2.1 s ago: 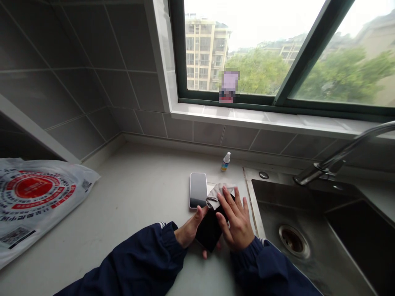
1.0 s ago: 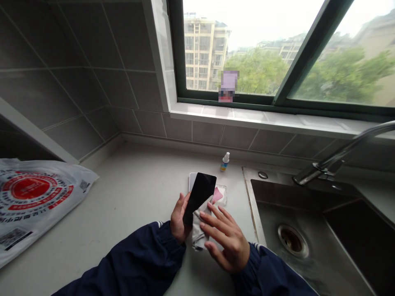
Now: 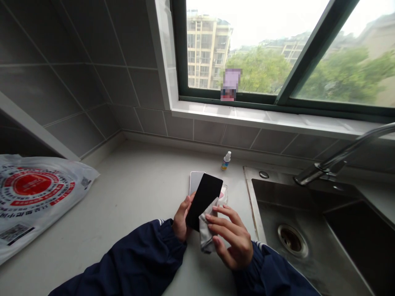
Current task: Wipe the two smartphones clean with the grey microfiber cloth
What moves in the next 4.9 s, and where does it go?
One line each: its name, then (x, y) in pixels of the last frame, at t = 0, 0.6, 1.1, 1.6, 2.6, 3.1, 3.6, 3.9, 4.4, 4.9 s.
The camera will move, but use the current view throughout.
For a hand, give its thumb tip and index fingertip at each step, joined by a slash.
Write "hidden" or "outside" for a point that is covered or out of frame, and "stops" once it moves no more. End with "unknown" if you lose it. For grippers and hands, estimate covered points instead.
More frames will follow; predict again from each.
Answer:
black smartphone: (204, 202) (207, 205) stops
grey microfiber cloth: (209, 224) (210, 216) (217, 201) (212, 206) (217, 202) (204, 218) (214, 201) (209, 208) (213, 202) (204, 216)
left hand: (190, 194)/(208, 189) (194, 198)/(210, 192) (194, 198)/(211, 193) (196, 200)/(210, 193) (195, 200)/(211, 193) (194, 198)/(210, 193) (196, 199)/(212, 194) (195, 199)/(212, 195) (198, 201)/(213, 195) (197, 201)/(210, 194)
right hand: (217, 235)/(208, 228) (221, 223)/(211, 213) (224, 215)/(220, 198) (220, 219)/(214, 204) (225, 213)/(219, 200) (212, 229)/(203, 217) (223, 214)/(217, 201) (219, 219)/(212, 207) (221, 216)/(216, 200) (215, 226)/(206, 214)

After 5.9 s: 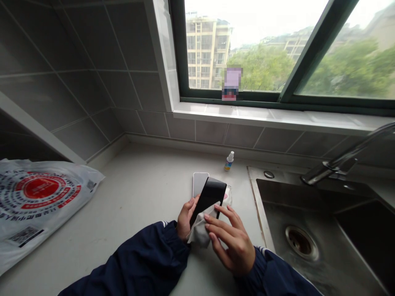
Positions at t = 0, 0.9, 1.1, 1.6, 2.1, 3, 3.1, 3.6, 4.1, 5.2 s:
black smartphone: (208, 204) (217, 223) (217, 223) (214, 206) (214, 205) (208, 202) (208, 201) (208, 201) (208, 201) hidden
grey microfiber cloth: (203, 225) (223, 196) (219, 197) (207, 212) (209, 209) (202, 221) (203, 219) (209, 217) (209, 218) (222, 198)
left hand: (195, 196)/(212, 193) (211, 213)/(221, 200) (211, 214)/(222, 201) (195, 198)/(211, 196) (195, 200)/(219, 200) (188, 194)/(206, 189) (187, 192)/(207, 188) (191, 194)/(209, 187) (196, 198)/(210, 189) unknown
right hand: (216, 234)/(206, 228) (225, 216)/(227, 194) (222, 220)/(222, 198) (214, 232)/(206, 217) (214, 232)/(208, 212) (209, 242)/(194, 228) (211, 240)/(197, 228) (212, 230)/(208, 230) (212, 230)/(208, 226) (218, 221)/(222, 200)

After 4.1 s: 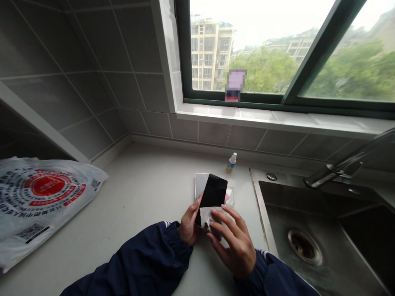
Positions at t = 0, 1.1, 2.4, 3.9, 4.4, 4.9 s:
black smartphone: (211, 202) hidden (218, 215) (216, 212) (219, 217) (219, 216)
grey microfiber cloth: (212, 219) (225, 199) (236, 196) (229, 198) (229, 208) (229, 212)
right hand: (214, 231)/(211, 226) (221, 223)/(225, 201) (230, 215)/(237, 194) (232, 214)/(227, 199) (235, 210)/(225, 213) (235, 209)/(225, 216)

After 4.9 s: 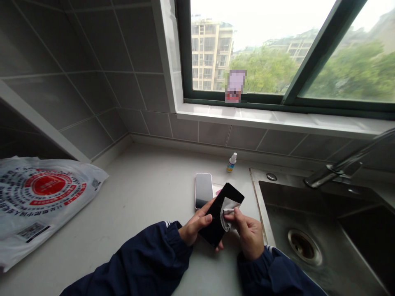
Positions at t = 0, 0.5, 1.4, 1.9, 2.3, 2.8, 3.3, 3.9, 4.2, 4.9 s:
black smartphone: (219, 216) (218, 214) (219, 217) (219, 217) (220, 218) (220, 220) (220, 216) (216, 207) (216, 207) (217, 211)
grey microfiber cloth: (229, 211) (236, 197) (233, 202) (234, 204) (232, 203) (228, 198) (222, 202) (207, 222) (208, 221) (213, 209)
left hand: (212, 216)/(221, 198) (210, 212)/(221, 197) (213, 215)/(223, 197) (213, 214)/(223, 198) (213, 214)/(223, 198) (214, 216)/(222, 199) (211, 213)/(222, 201) (197, 196)/(216, 193) (199, 197)/(217, 194) (203, 204)/(218, 197)
right hand: (235, 209)/(225, 216) (233, 209)/(233, 194) (232, 215)/(228, 196) (237, 215)/(230, 199) (233, 215)/(227, 203) (224, 223)/(221, 203) (215, 232)/(213, 207) (206, 257)/(195, 235) (209, 249)/(196, 232) (211, 245)/(206, 217)

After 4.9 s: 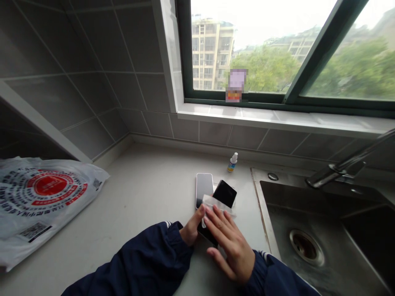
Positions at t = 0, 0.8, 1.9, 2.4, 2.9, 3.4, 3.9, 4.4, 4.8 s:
black smartphone: (217, 211) (219, 220) (218, 217) (219, 215) (220, 220) (220, 225) (221, 225) (221, 224) (219, 216)
grey microfiber cloth: (214, 210) (238, 194) (226, 201) (222, 203) (229, 199) (237, 197) (232, 201) (230, 201) (221, 203)
left hand: (204, 204)/(218, 197) (213, 211)/(224, 198) (207, 206)/(223, 198) (211, 209)/(223, 198) (213, 212)/(225, 200) (216, 216)/(229, 204) (215, 216)/(228, 202) (215, 216)/(226, 201) (209, 208)/(222, 198)
right hand: (212, 246)/(206, 218) (228, 220)/(233, 197) (221, 228)/(219, 205) (215, 237)/(214, 209) (221, 227)/(224, 202) (226, 223)/(231, 199) (222, 228)/(225, 203) (221, 230)/(223, 204) (216, 235)/(216, 208)

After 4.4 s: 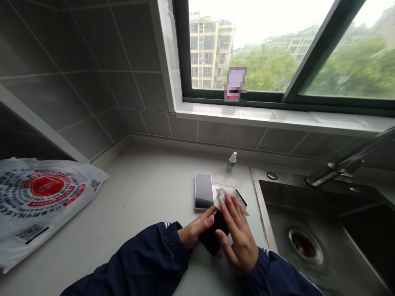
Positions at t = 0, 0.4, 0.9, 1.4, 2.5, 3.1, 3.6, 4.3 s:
black smartphone: (220, 224) (218, 216) (218, 216) (218, 216) (219, 223) (218, 218) (218, 221) (218, 218)
grey microfiber cloth: (230, 201) (220, 202) (220, 202) (219, 203) (232, 199) (221, 203) (225, 201) (220, 205)
left hand: (214, 216)/(226, 201) (208, 208)/(221, 198) (209, 209)/(222, 198) (208, 208)/(222, 199) (214, 214)/(228, 201) (210, 211)/(224, 200) (211, 212)/(225, 200) (208, 208)/(224, 202)
right hand: (220, 230)/(222, 204) (215, 235)/(215, 208) (214, 236)/(214, 209) (214, 237)/(215, 208) (221, 229)/(226, 202) (214, 238)/(215, 208) (215, 234)/(217, 207) (213, 237)/(214, 209)

